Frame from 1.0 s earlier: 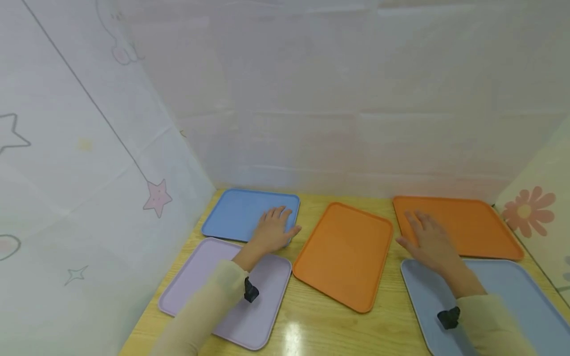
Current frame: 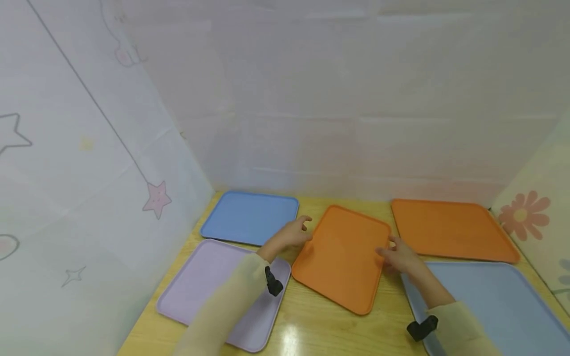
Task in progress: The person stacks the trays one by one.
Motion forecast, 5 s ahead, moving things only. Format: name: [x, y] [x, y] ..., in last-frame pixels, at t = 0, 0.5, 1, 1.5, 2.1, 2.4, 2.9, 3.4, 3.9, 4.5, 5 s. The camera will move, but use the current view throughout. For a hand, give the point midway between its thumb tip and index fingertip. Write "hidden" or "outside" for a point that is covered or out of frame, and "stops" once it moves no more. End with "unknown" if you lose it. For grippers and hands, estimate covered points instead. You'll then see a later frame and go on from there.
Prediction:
left hand: [306, 228] [307, 232] [304, 239] [302, 242] [298, 242] [278, 234] [228, 243] [196, 253] [183, 256] [182, 263] [182, 262]

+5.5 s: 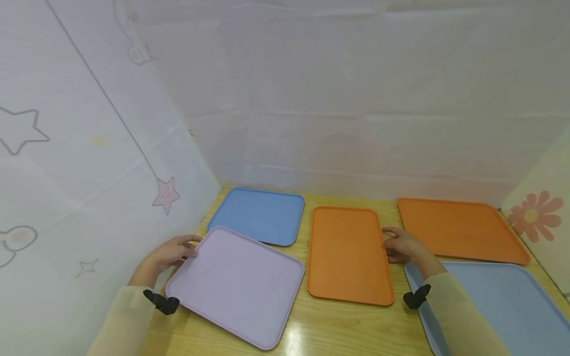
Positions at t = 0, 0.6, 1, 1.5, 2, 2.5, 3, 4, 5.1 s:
lavender tray: [237, 285] [250, 260] [287, 232] [316, 217] [331, 219] [340, 216] [345, 219] [345, 255] [349, 251]
left hand: [192, 248] [198, 233] [226, 226] [255, 222] [271, 225] [281, 228] [289, 236] [292, 229] [304, 233]
right hand: [376, 238] [383, 237] [359, 243] [357, 247] [355, 246] [364, 241] [371, 239] [376, 242] [376, 236]

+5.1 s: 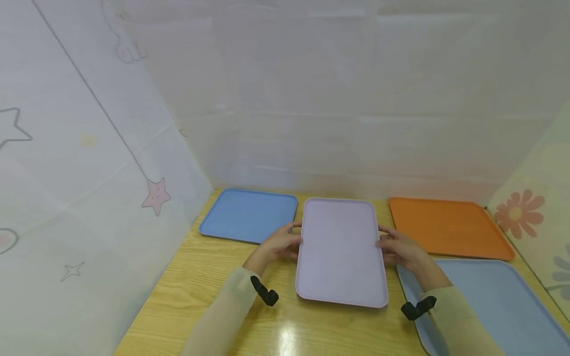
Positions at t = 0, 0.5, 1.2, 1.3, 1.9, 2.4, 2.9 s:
right hand: [368, 235] [369, 235] [368, 235] [368, 236] [368, 238] [390, 237] [446, 248]

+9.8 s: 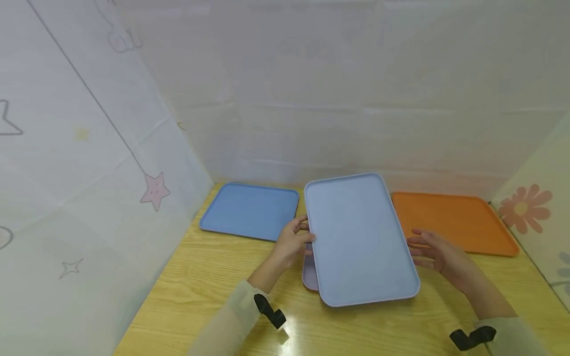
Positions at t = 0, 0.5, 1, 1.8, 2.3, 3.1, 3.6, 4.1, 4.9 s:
pale grey-blue tray: hidden [357, 245] [353, 247] [351, 242] [350, 242] [346, 246] stops

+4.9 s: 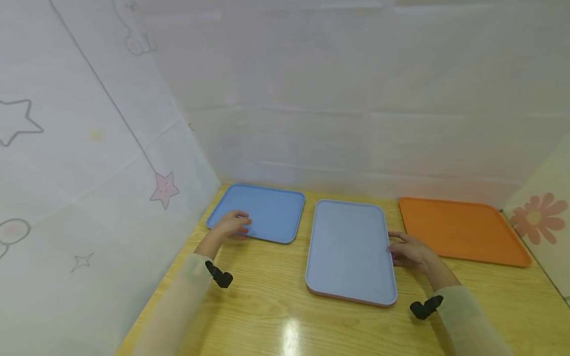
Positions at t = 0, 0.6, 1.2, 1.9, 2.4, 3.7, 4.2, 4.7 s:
bright blue tray: [256, 213] [256, 213] [256, 212] [258, 216] [258, 218] [255, 210] [290, 210] [323, 206]
left hand: [243, 218] [210, 207] [205, 207] [207, 221] [206, 218] [199, 225] [233, 225] [263, 224]
right hand: [379, 243] [379, 243] [379, 243] [378, 243] [378, 243] [385, 236] [371, 230] [361, 232]

